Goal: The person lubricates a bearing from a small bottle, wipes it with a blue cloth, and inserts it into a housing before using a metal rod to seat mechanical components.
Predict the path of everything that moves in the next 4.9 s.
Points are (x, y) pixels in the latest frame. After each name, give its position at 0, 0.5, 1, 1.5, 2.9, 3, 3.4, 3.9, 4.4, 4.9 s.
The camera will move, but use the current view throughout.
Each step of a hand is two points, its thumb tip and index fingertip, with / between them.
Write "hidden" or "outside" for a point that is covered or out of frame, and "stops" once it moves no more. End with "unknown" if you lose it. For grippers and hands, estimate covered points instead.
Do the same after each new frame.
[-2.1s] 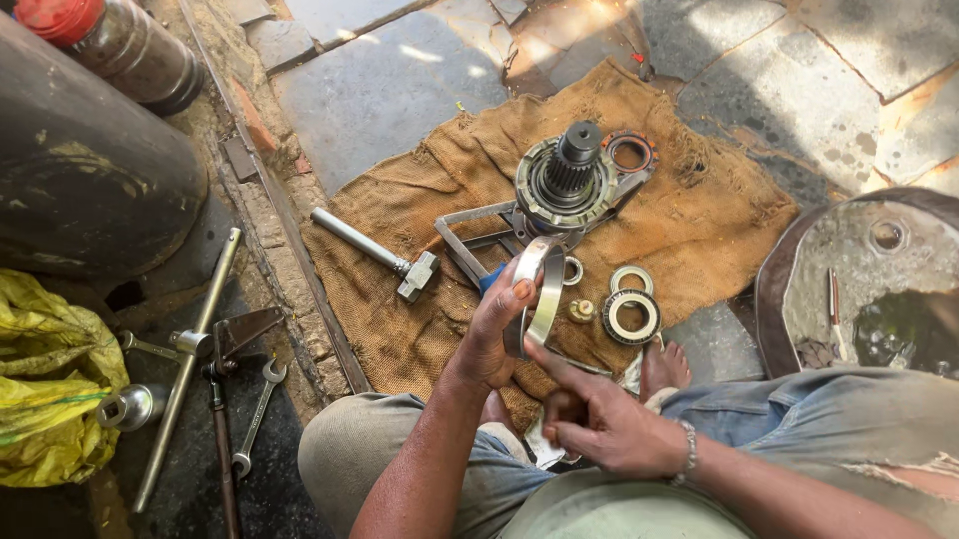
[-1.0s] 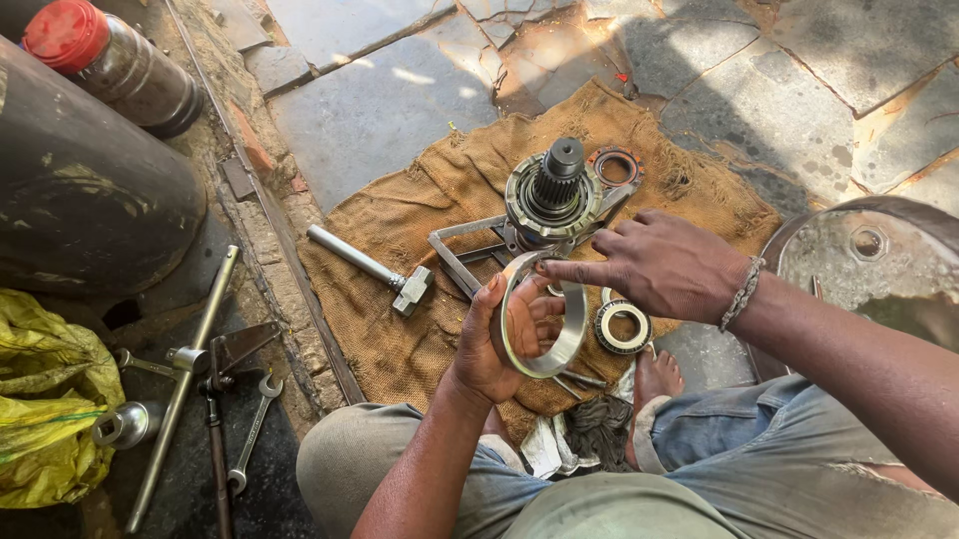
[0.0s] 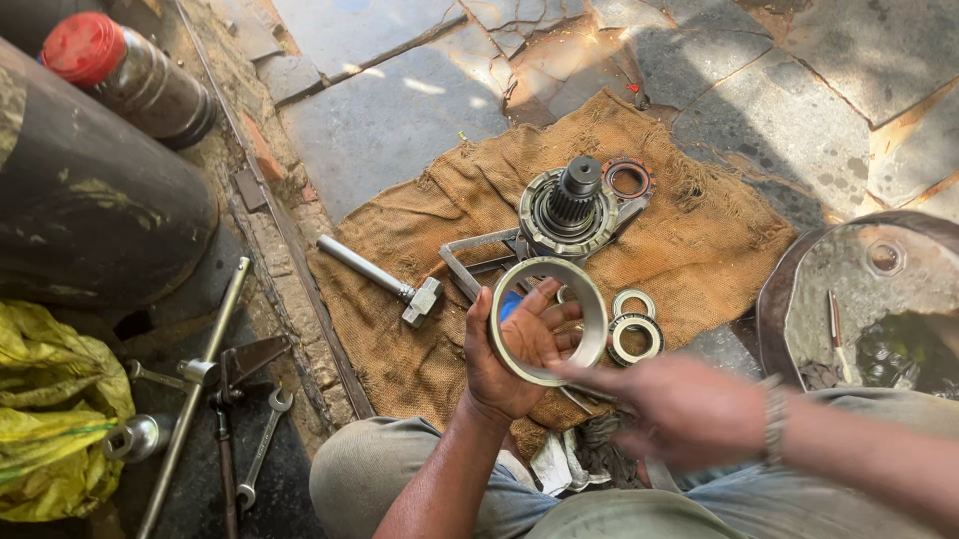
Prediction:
steel bearing outer race ring: (548, 320) (556, 323) (549, 279) (561, 280) (558, 214) (554, 220) stops
left hand: (476, 293)/(568, 279) (484, 279)/(592, 276) (478, 249)/(566, 227) (476, 286)/(551, 240) (557, 282)/(510, 172) (554, 290)/(507, 187) (549, 290)/(512, 186) (548, 288)/(509, 185) (549, 285)/(503, 189) (553, 293)/(502, 190)
right hand: (631, 436)/(554, 359) (631, 299)/(583, 223) (566, 360)/(629, 231) (589, 381)/(621, 199) (568, 271)/(602, 151) (565, 274)/(595, 156) (564, 275)/(588, 165) (564, 284)/(589, 159) stops

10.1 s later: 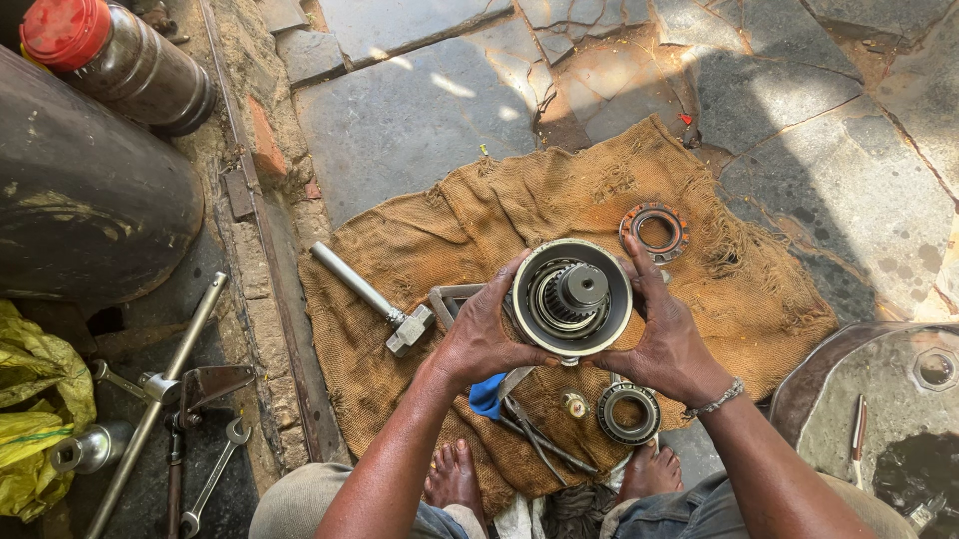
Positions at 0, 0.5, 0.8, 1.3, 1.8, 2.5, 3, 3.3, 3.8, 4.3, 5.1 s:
blue cloth: (485, 395) (485, 395) (485, 395) (485, 395) (485, 395) (485, 395) (485, 395) (485, 395) (491, 391) (558, 483) (537, 465)
left hand: (558, 371)/(528, 249) (559, 369)/(526, 250) (558, 369)/(524, 250) (560, 364)/(523, 249) (560, 361)/(526, 249) (558, 361)/(523, 249) (554, 366)/(514, 249) (526, 379)/(500, 295) (490, 369)/(499, 355) (570, 445)/(565, 412) (519, 410)/(531, 422)
right hand: (581, 365)/(630, 233) (580, 364)/(631, 233) (582, 362)/(631, 232) (581, 354)/(633, 230) (585, 350)/(638, 229) (584, 355)/(638, 230) (582, 357)/(636, 230) (598, 356)/(649, 235) (655, 338)/(645, 290) (592, 396)/(550, 408) (544, 458)/(549, 449)

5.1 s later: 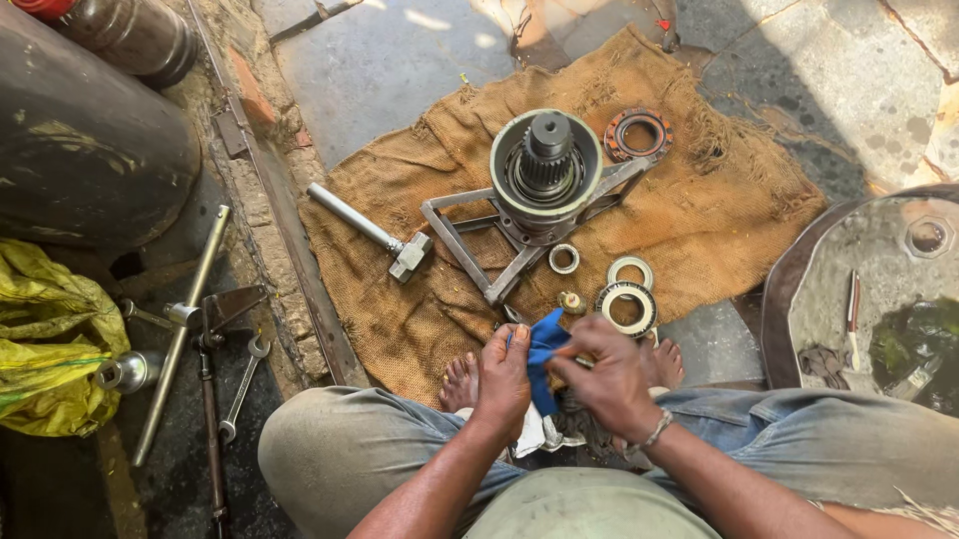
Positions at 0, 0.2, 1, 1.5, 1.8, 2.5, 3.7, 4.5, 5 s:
blue cloth: (542, 356) (545, 332) (580, 309) (583, 300) (571, 322) (574, 321) (554, 386) (554, 386) (549, 398)
tapered roller bearing: (625, 308) (625, 308) (625, 308) (625, 308) (625, 308) (625, 308) (642, 305) (556, 348) (555, 364)
left hand: (523, 323)/(536, 335) (527, 322)/(542, 312) (574, 324)/(578, 293) (578, 321)/(576, 277) (565, 313)/(571, 307) (560, 320)/(556, 323) (553, 306)/(544, 316) (543, 333)/(563, 339) (490, 331)/(563, 346)
right hand: (550, 362)/(554, 354) (558, 359)/(553, 314) (578, 324)/(566, 308) (591, 313)/(578, 318) (597, 307)/(596, 305) (659, 267)/(647, 261) (667, 284)/(652, 295) (561, 344)/(555, 305) (564, 395)/(545, 345)

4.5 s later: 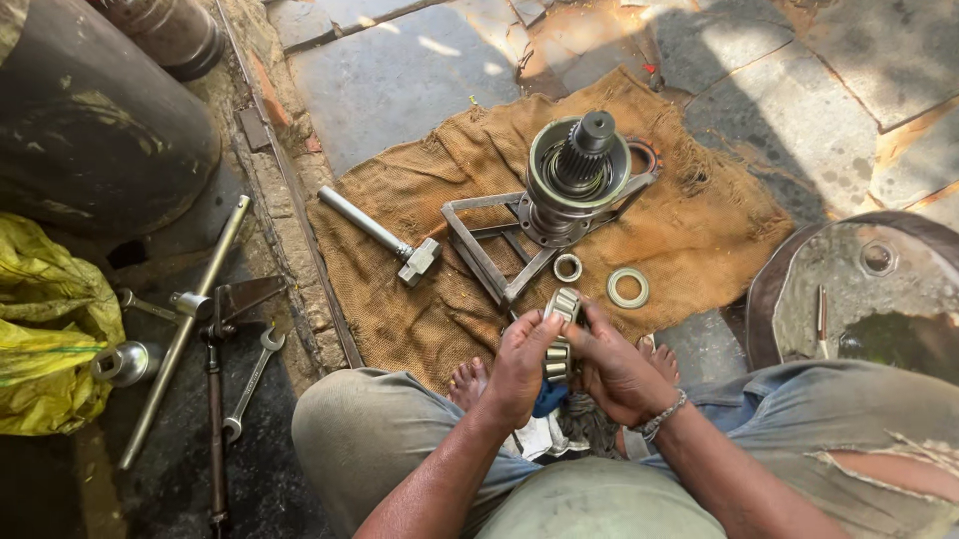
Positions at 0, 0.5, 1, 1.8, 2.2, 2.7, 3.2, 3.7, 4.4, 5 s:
blue cloth: (550, 397) (540, 396) (544, 394) (556, 402) (697, 380) (581, 291) (592, 298) (582, 320) (559, 330) (566, 331)
tapered roller bearing: (559, 335) (559, 346) (540, 314) (516, 304) (507, 317) (507, 317) (518, 318) (532, 311) (532, 321) (518, 313)
left hand: (552, 317)/(569, 324) (510, 308)/(575, 326) (518, 310)/(538, 310) (462, 284)/(511, 277) (447, 280)/(504, 280) (471, 290)/(525, 280) (495, 295)/(533, 271) (496, 287)/(535, 283) (511, 292)/(544, 298) (491, 288)/(512, 285)
right hand: (570, 325)/(557, 296) (578, 369)/(552, 330) (542, 396)/(534, 404) (572, 419)/(575, 426) (705, 356)/(692, 354) (550, 297)/(554, 277) (561, 294)/(566, 282) (567, 314)/(568, 294) (561, 313)/(559, 297) (553, 321)/(553, 308)

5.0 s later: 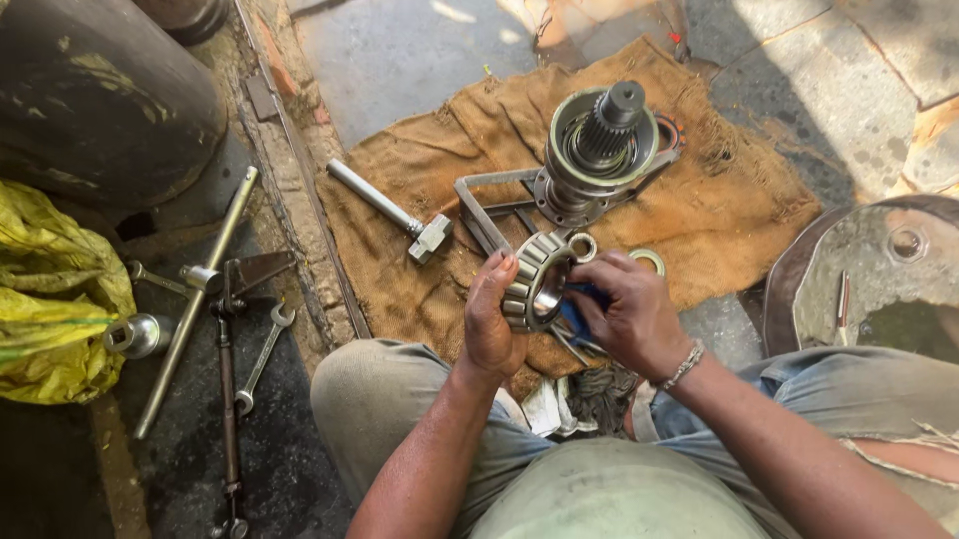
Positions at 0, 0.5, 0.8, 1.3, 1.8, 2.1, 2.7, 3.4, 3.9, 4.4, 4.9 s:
blue cloth: (578, 310) (558, 334) (557, 338) (539, 323) (585, 342) (613, 392) hidden hidden hidden (523, 347) (523, 347)
tapered roller bearing: (539, 283) (536, 286) (544, 297) (546, 300) (552, 296) (553, 290) (563, 308) (583, 306) (587, 302) (540, 264) (549, 265)
small oil bottle: (595, 283) (595, 283) (595, 283) (595, 283) (595, 283) (595, 283) (595, 283) (595, 283) (595, 283) (595, 283) (625, 256)
left hand: (509, 262)/(530, 259) (509, 263)/(530, 231) (494, 252)/(553, 236) (494, 254)/(559, 243) (516, 264)/(549, 236) (496, 255)/(555, 260) (512, 266)/(553, 235) (550, 268)/(575, 240) (555, 270)/(580, 293) (493, 244)/(536, 243) (516, 245)/(555, 254)
right hand: (570, 296)/(570, 284) (550, 332)/(545, 314) (554, 336)/(543, 318) (549, 310)/(548, 296) (577, 310)/(591, 316) (600, 356)/(601, 355) (556, 335)/(560, 259) (629, 279)/(586, 304) (603, 293)/(595, 315) (596, 300)/(614, 268) (617, 275)/(627, 251)

